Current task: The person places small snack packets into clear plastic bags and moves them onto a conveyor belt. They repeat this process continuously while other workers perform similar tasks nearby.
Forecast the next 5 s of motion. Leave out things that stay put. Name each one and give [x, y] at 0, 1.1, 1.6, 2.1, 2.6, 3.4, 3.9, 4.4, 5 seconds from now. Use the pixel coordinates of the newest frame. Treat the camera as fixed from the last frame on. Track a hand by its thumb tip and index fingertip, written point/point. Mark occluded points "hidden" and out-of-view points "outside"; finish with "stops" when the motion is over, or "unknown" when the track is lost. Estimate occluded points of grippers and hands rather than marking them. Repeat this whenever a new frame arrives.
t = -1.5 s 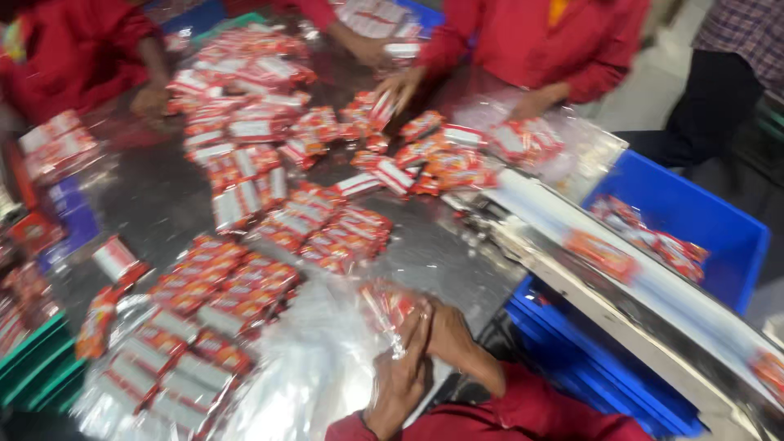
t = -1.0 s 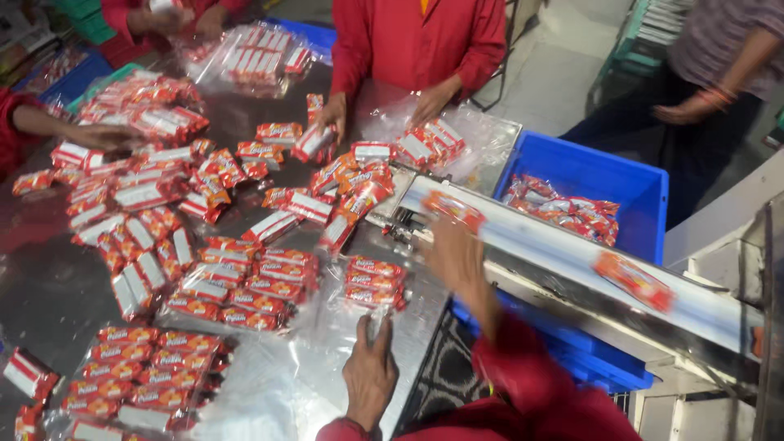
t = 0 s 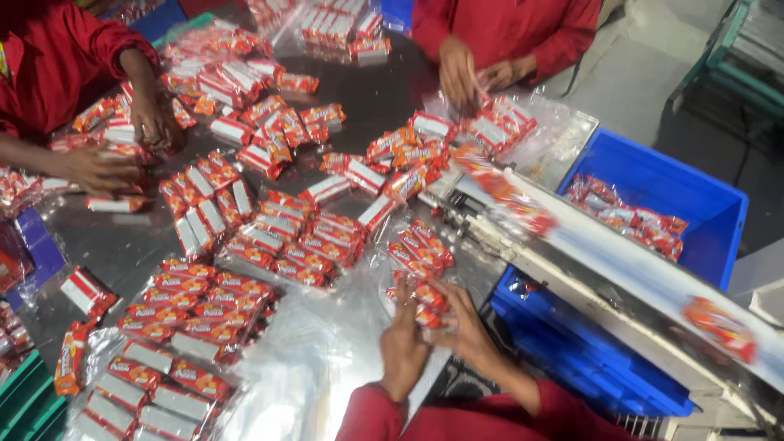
clear plastic bag: [416, 269] [419, 263] [417, 262] [414, 254] [415, 248] [417, 253] [387, 238] [310, 204] [310, 204]
bunch of orange snack packets: [423, 303] [394, 256] [394, 256] [394, 256] [394, 256] [394, 256] hidden hidden hidden
bunch of orange snack packets: hidden [494, 181] [478, 261] [426, 267] [440, 258] [440, 258] hidden hidden hidden
bunch of orange snack packets: hidden hidden hidden hidden [586, 216] [438, 307] hidden hidden hidden
left hand: [415, 334]/[408, 285] [414, 332]/[411, 279] [419, 330]/[413, 274] [422, 312]/[418, 270] [424, 319]/[438, 296] [425, 325]/[419, 274] [408, 333]/[381, 297] [433, 304]/[422, 292] [424, 322]/[414, 317]
right hand: [431, 327]/[435, 289] [493, 208]/[502, 178] [487, 274]/[481, 231] [428, 288]/[449, 258] [567, 246]/[582, 215] [454, 336]/[448, 294] [406, 281]/[424, 244] [459, 260]/[461, 233] [509, 217]/[533, 194]

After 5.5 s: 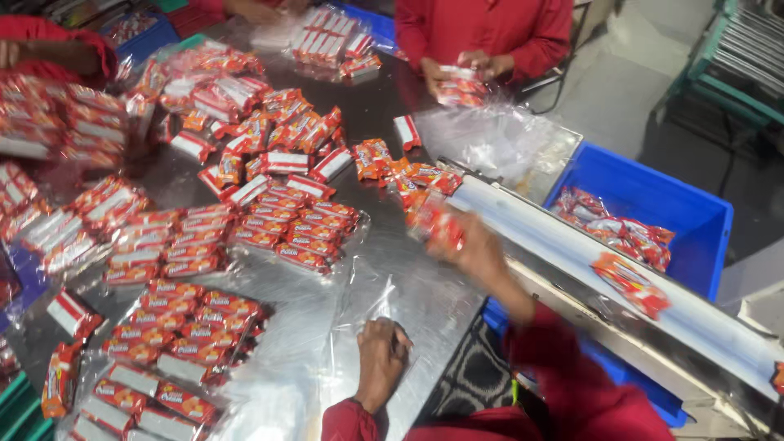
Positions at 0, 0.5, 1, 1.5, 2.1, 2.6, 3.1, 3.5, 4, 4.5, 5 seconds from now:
clear plastic bag: [374, 312] [365, 297] [378, 314] [382, 294] [383, 288] [383, 277] [373, 288] [367, 287] [344, 284] [355, 283] [360, 284]
bunch of orange snack packets: [435, 225] [400, 283] [403, 324] [385, 291] [348, 263] stops
bunch of orange snack packets: hidden hidden hidden hidden [514, 200] [461, 160] [391, 311] [340, 302] stops
left hand: [400, 335]/[400, 333] [378, 314]/[378, 307] [350, 328]/[343, 307] [399, 347]/[400, 326] [392, 343]/[380, 308] [382, 325]/[384, 303] [391, 348]/[372, 299] [434, 360]/[441, 310] [382, 338]/[367, 290] [388, 342]/[386, 299] [386, 344]/[390, 298]
right hand: [431, 249]/[439, 207] [402, 319]/[406, 265] [403, 324]/[390, 298] [383, 304]/[388, 276] [506, 212]/[522, 184] [452, 177]/[455, 151] [401, 329]/[395, 299] [379, 315]/[389, 269] [392, 211]/[391, 189] [318, 168]/[311, 149] [321, 167]/[310, 138]

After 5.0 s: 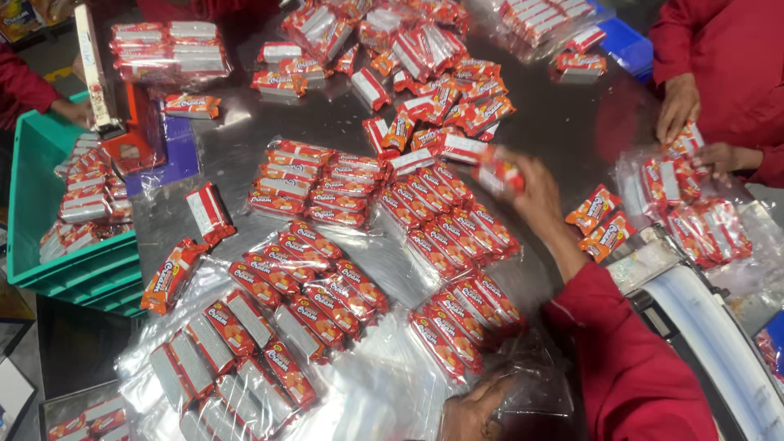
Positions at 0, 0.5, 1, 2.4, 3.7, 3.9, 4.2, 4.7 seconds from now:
clear plastic bag: [480, 337] [474, 331] [477, 351] [491, 343] [491, 355] [487, 352] [498, 360] [492, 366]
bunch of orange snack packets: [499, 173] [476, 142] [555, 437] [530, 372] stops
bunch of red and white snack packets: hidden hidden hidden [510, 263] [518, 259] [529, 288] [539, 275] outside
left hand: [485, 421]/[514, 377] [489, 410]/[501, 363] [497, 410]/[502, 363] outside/[530, 413] outside/[521, 419] outside/[514, 422] outside/[522, 438] outside/[497, 408]
right hand: [494, 189]/[500, 153] [467, 179]/[477, 135] outside/[553, 394] [531, 251]/[532, 230] [507, 273]/[524, 238] [530, 308]/[542, 276] [537, 297]/[548, 267] outside

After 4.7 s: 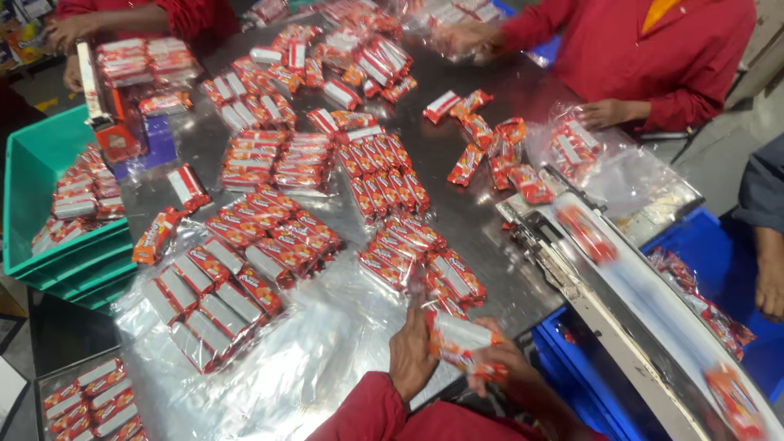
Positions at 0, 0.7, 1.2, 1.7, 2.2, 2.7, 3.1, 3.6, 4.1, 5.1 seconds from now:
clear plastic bag: [423, 269] [412, 273] [382, 145] [368, 114] stops
bunch of red and white snack packets: [466, 345] [428, 290] hidden hidden hidden hidden hidden hidden hidden hidden
orange snack packet: [156, 235] [156, 235] [156, 235] [177, 197] [217, 145] [400, 223] [494, 272] [582, 284] [630, 231] [466, 276]
red and white snack packet: [187, 187] [187, 187] [187, 187] [187, 187] [210, 154] [396, 237] [473, 281] hidden hidden hidden
left hand: [431, 336]/[424, 294] [452, 332]/[475, 294] [309, 252]/[314, 229] [188, 204]/[159, 206] [230, 173]/[198, 154] [410, 251]/[393, 217] [501, 327]/[478, 286] [363, 279]/[355, 277] [350, 323]/[340, 316] [390, 340]/[392, 331]
right hand: [483, 350]/[472, 323] [451, 327]/[468, 299] [390, 200]/[390, 165] [404, 242]/[399, 222] [402, 234]/[394, 214] [416, 254]/[417, 224] [481, 293]/[504, 258] [560, 311]/[582, 292] [595, 257]/[638, 225] [467, 314]/[469, 270]

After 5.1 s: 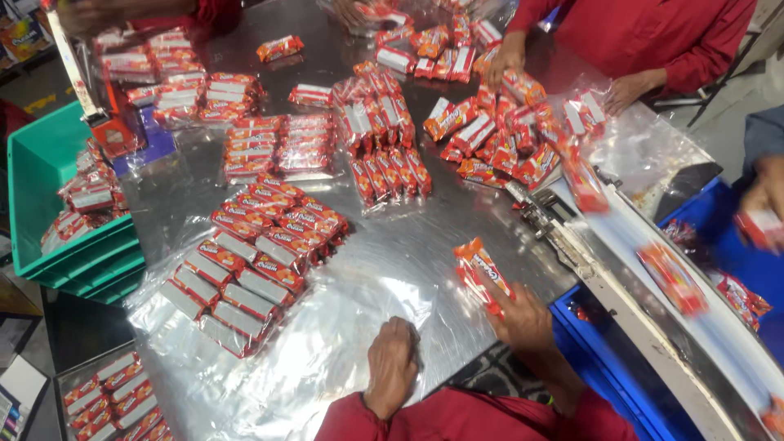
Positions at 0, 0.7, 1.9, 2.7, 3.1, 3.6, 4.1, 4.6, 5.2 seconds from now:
clear plastic bag: [410, 306] [368, 311] [507, 267] [527, 252] [500, 242] [462, 221] [467, 223] [465, 230] [487, 223]
orange snack packet: [483, 276] [397, 296] [471, 267] hidden hidden hidden hidden hidden hidden
bunch of orange snack packets: hidden hidden hidden [568, 273] [480, 280] [412, 236] stops
bunch of orange snack packets: hidden hidden hidden hidden hidden hidden [587, 203] [501, 298] [474, 249]
left hand: [405, 342]/[407, 334] [388, 329]/[385, 313] [436, 319]/[439, 300] [446, 312]/[455, 290] [458, 323]/[468, 276] [422, 308]/[435, 261] [424, 306]/[438, 261] [428, 313]/[424, 269] [434, 289]/[434, 257]
right hand: [483, 312]/[483, 268] [400, 337]/[427, 282] [463, 307]/[478, 280] [530, 302]/[531, 268] [463, 309]/[476, 280] [540, 221]/[545, 211] [576, 233]/[591, 199] [504, 319]/[478, 271] [562, 266]/[583, 234]

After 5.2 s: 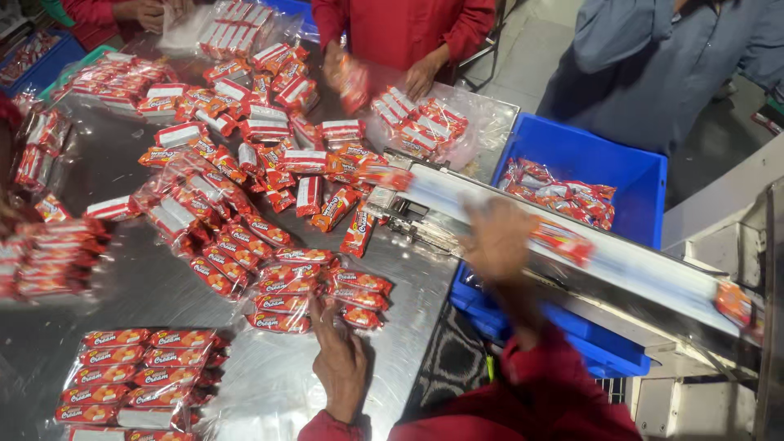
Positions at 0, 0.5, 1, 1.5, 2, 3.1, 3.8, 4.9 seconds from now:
clear plastic bag: [316, 294] [309, 306] [285, 315] [263, 331] [140, 304] [149, 281] stops
clear plastic bag: hidden hidden hidden hidden [304, 387] [311, 288] [319, 315] [310, 308]
bunch of orange snack packets: hidden [492, 194] [370, 316] hidden hidden hidden hidden hidden
bunch of orange snack packets: hidden hidden hidden hidden hidden hidden [422, 184] [360, 283]
left hand: [352, 334]/[334, 305] [379, 362]/[376, 321] [381, 360]/[358, 312] [324, 326]/[298, 301] [352, 380]/[324, 350] [343, 302]/[346, 297] [360, 343]/[360, 341] [319, 317]/[322, 318]
right hand: [456, 247]/[457, 211] [492, 225]/[502, 184] [385, 335]/[389, 305] [369, 351]/[373, 323] [289, 326]/[263, 298] [341, 415]/[348, 408] [436, 206]/[432, 182] [373, 321]/[379, 270]

